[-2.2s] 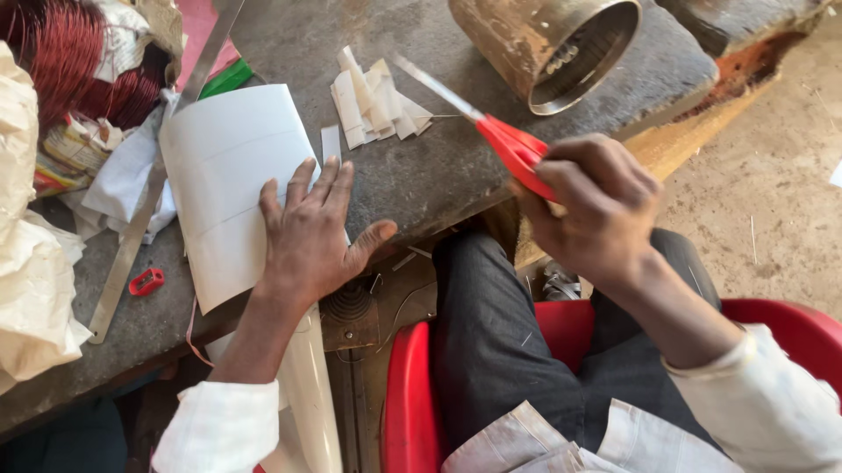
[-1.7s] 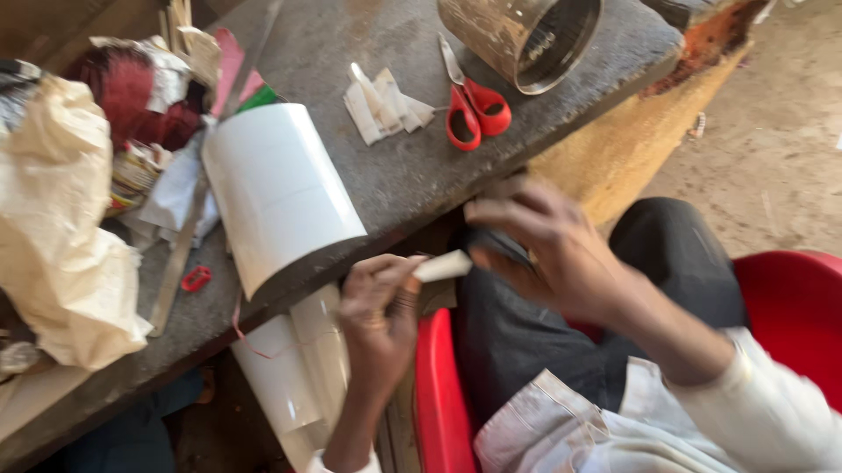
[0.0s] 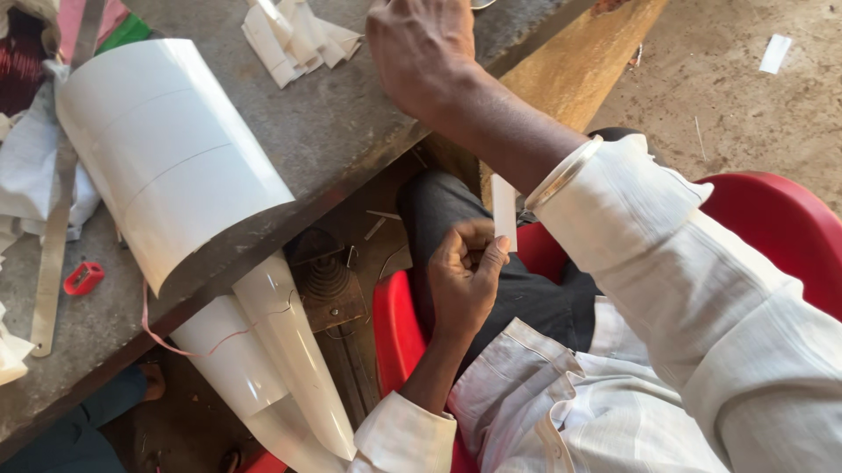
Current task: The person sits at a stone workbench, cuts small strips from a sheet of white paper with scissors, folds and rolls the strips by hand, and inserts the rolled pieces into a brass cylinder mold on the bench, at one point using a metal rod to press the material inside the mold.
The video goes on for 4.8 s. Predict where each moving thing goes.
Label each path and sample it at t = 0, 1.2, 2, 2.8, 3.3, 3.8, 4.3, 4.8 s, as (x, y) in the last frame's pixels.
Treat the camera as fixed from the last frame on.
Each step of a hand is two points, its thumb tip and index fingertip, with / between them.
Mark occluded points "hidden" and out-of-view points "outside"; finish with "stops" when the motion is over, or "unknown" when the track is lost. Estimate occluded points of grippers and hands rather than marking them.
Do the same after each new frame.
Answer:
red-handled scissors: hidden (487, 280) (547, 289) (538, 294) (536, 292) (535, 291) (555, 282) (394, 176)
small white paper strip: (504, 213) (426, 223) (475, 217) (482, 224) (477, 224) (480, 224) (480, 225) hidden
left hand: (505, 239)/(498, 230) (443, 230)/(450, 222) (492, 243)/(486, 234) (500, 254)/(493, 243) (496, 251)/(490, 241) (496, 251)/(491, 240) (494, 248)/(488, 240) (463, 228)/(462, 216)
right hand: (386, 30)/(390, 12) (520, 326)/(498, 305) (554, 343)/(530, 282) (522, 340)/(531, 277) (521, 335)/(532, 275) (523, 328)/(532, 277) (537, 328)/(540, 279) (447, 217)/(413, 170)

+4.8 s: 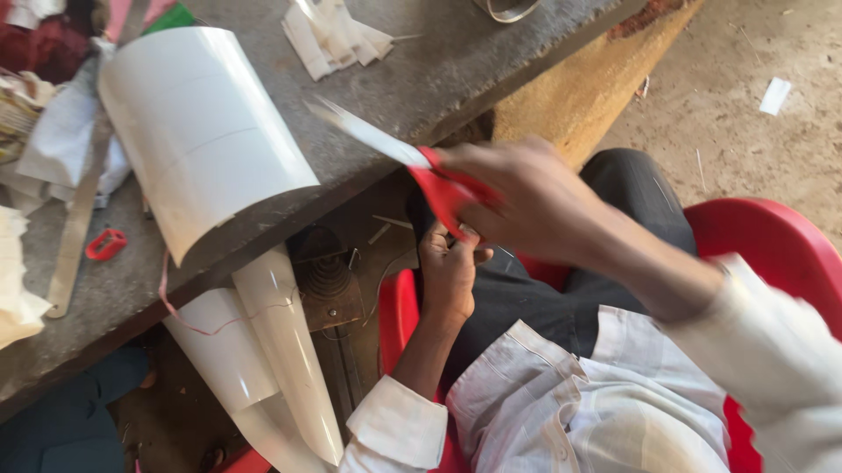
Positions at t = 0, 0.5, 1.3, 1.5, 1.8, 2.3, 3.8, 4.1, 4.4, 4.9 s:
red-handled scissors: (418, 164) (295, 99) (302, 107) stops
small white paper strip: hidden hidden (524, 293) (532, 298) (530, 297) (531, 298) (534, 266) (542, 268) (543, 296) (548, 300)
left hand: (477, 225)/(477, 213) (484, 222)/(483, 216) (528, 262)/(527, 258) (531, 263)/(530, 257) (529, 261)/(528, 253) (530, 266)/(530, 256) (528, 259)/(516, 249) (536, 279)/(525, 249) (535, 263)/(535, 259) (532, 266)/(535, 259)
right hand: (467, 207)/(438, 160) (328, 135)/(308, 114) (536, 271)/(531, 260) (538, 274)/(535, 265) (541, 273)/(534, 260) (543, 273)/(533, 261) (541, 292)/(533, 275) (558, 264)/(547, 253) (546, 275)/(537, 254) (543, 275)/(537, 263)

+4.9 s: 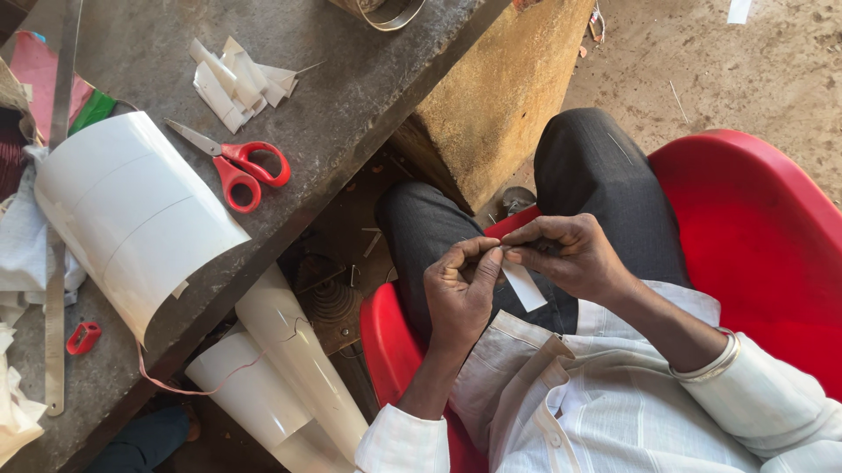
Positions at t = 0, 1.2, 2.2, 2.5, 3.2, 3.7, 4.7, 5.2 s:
red-handled scissors: (226, 156) (226, 156) (232, 164) (368, 62) (488, 67) (470, 71) (488, 81) (477, 80)
small white paper strip: (522, 281) (511, 272) (403, 182) (363, 149) (331, 121) (341, 133) (342, 135) (335, 132)
left hand: (498, 252)/(500, 244) (497, 254)/(503, 258) (448, 226)/(442, 217) (347, 165)/(346, 149) (385, 163)/(363, 116) (377, 155)/(377, 127) (383, 153)/(359, 130) (384, 155)/(348, 123)
right hand: (512, 257)/(505, 247) (518, 260)/(512, 256) (205, 152)/(197, 135) (281, 9)/(274, 22) (389, 104)/(397, 92) (385, 119)/(398, 97) (401, 133)/(413, 115) (396, 123)/(392, 105)

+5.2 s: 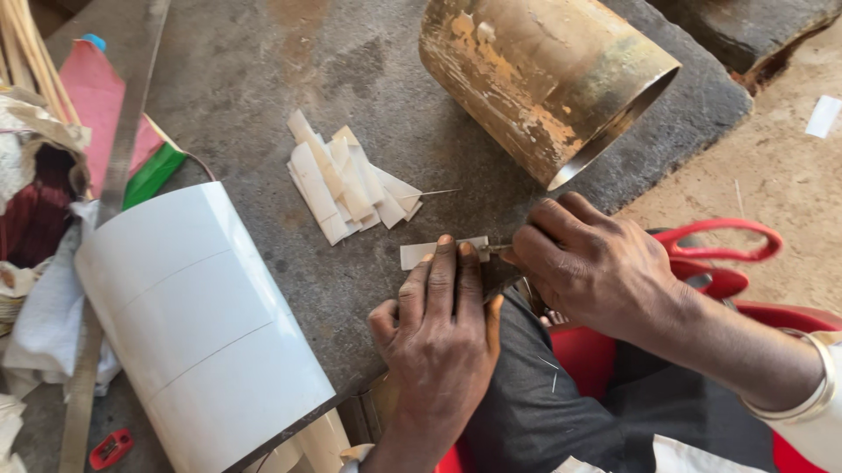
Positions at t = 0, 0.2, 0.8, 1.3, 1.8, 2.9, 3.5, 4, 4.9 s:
red-handled scissors: (638, 252) (641, 253) (643, 248) (648, 249) (630, 260) (655, 271) (616, 260) (620, 263) (623, 274)
small white paper strip: (443, 252) (441, 254) (442, 256) (438, 254) (437, 252) (420, 266) (423, 276) stops
left hand: (496, 292)/(462, 248) (500, 290)/(462, 246) (498, 296)/(461, 250) (496, 294)/(460, 249) (490, 294)/(457, 256) (441, 273)/(410, 250) (471, 321)/(463, 285) (475, 319)/(451, 280) (471, 315)/(446, 281)
right hand: (522, 265)/(526, 251) (526, 266)/(529, 251) (530, 271)/(528, 257) (508, 267)/(528, 253) (508, 246)/(500, 224) (504, 254)/(527, 246) (494, 282)/(512, 272) (490, 275)/(512, 266) (504, 283)/(513, 272)

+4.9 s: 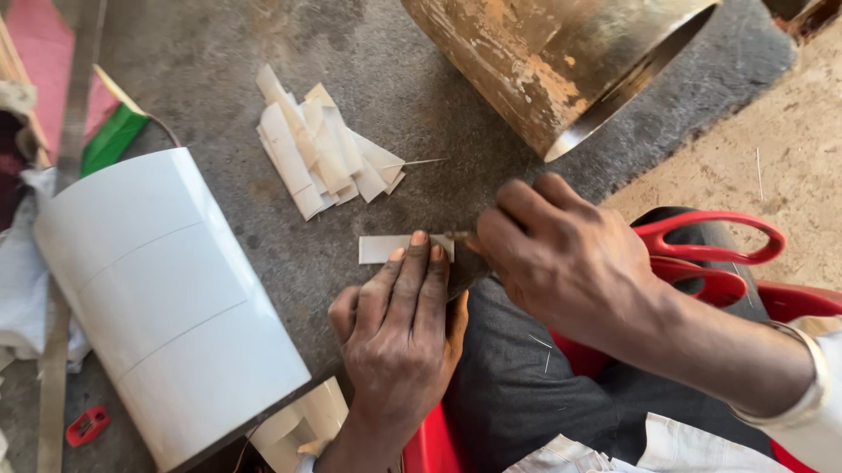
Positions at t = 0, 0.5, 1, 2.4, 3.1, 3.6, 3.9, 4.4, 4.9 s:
red-handled scissors: (625, 252) (446, 252) (343, 253) stops
small white paper strip: (405, 248) (436, 317) (468, 390) (583, 303) (637, 90) (630, 80) hidden hidden hidden
left hand: (460, 290)/(433, 254) (394, 382)/(390, 389) (421, 377)/(407, 365) (555, 318)/(550, 316) (600, 361)/(592, 346) (605, 377)/(597, 355) (603, 378)/(595, 354) stops
right hand: (495, 257)/(505, 246) (348, 293)/(331, 270) (462, 411)/(443, 377) (589, 320)/(593, 298) (609, 67)/(618, 61) (618, 49)/(617, 46) (616, 40)/(614, 49) (612, 69)/(615, 61) (614, 64)/(623, 53)

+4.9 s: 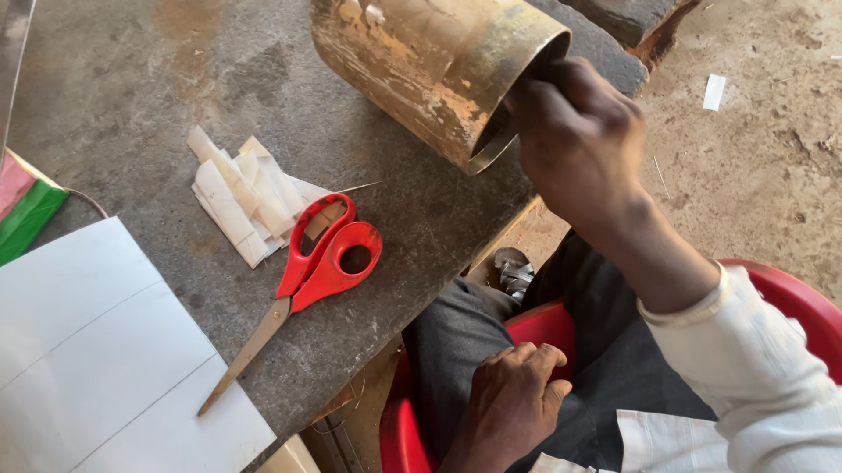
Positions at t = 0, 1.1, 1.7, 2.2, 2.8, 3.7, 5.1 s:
red-handled scissors: (292, 293) (292, 293) (292, 293) (292, 293) (279, 294) (182, 332) (182, 332)
left hand: (569, 386)/(558, 361) (564, 388)/(553, 361) (548, 376)/(537, 352) (529, 360)/(522, 348) (278, 313)/(249, 300) (300, 277)/(242, 236) (327, 330)/(310, 343)
right hand: (510, 92)/(514, 82) (511, 95)/(506, 75) (525, 112)/(543, 74) (533, 136)/(541, 126) (528, 158)/(540, 156) (538, 154)/(550, 138) (559, 146)/(573, 124)

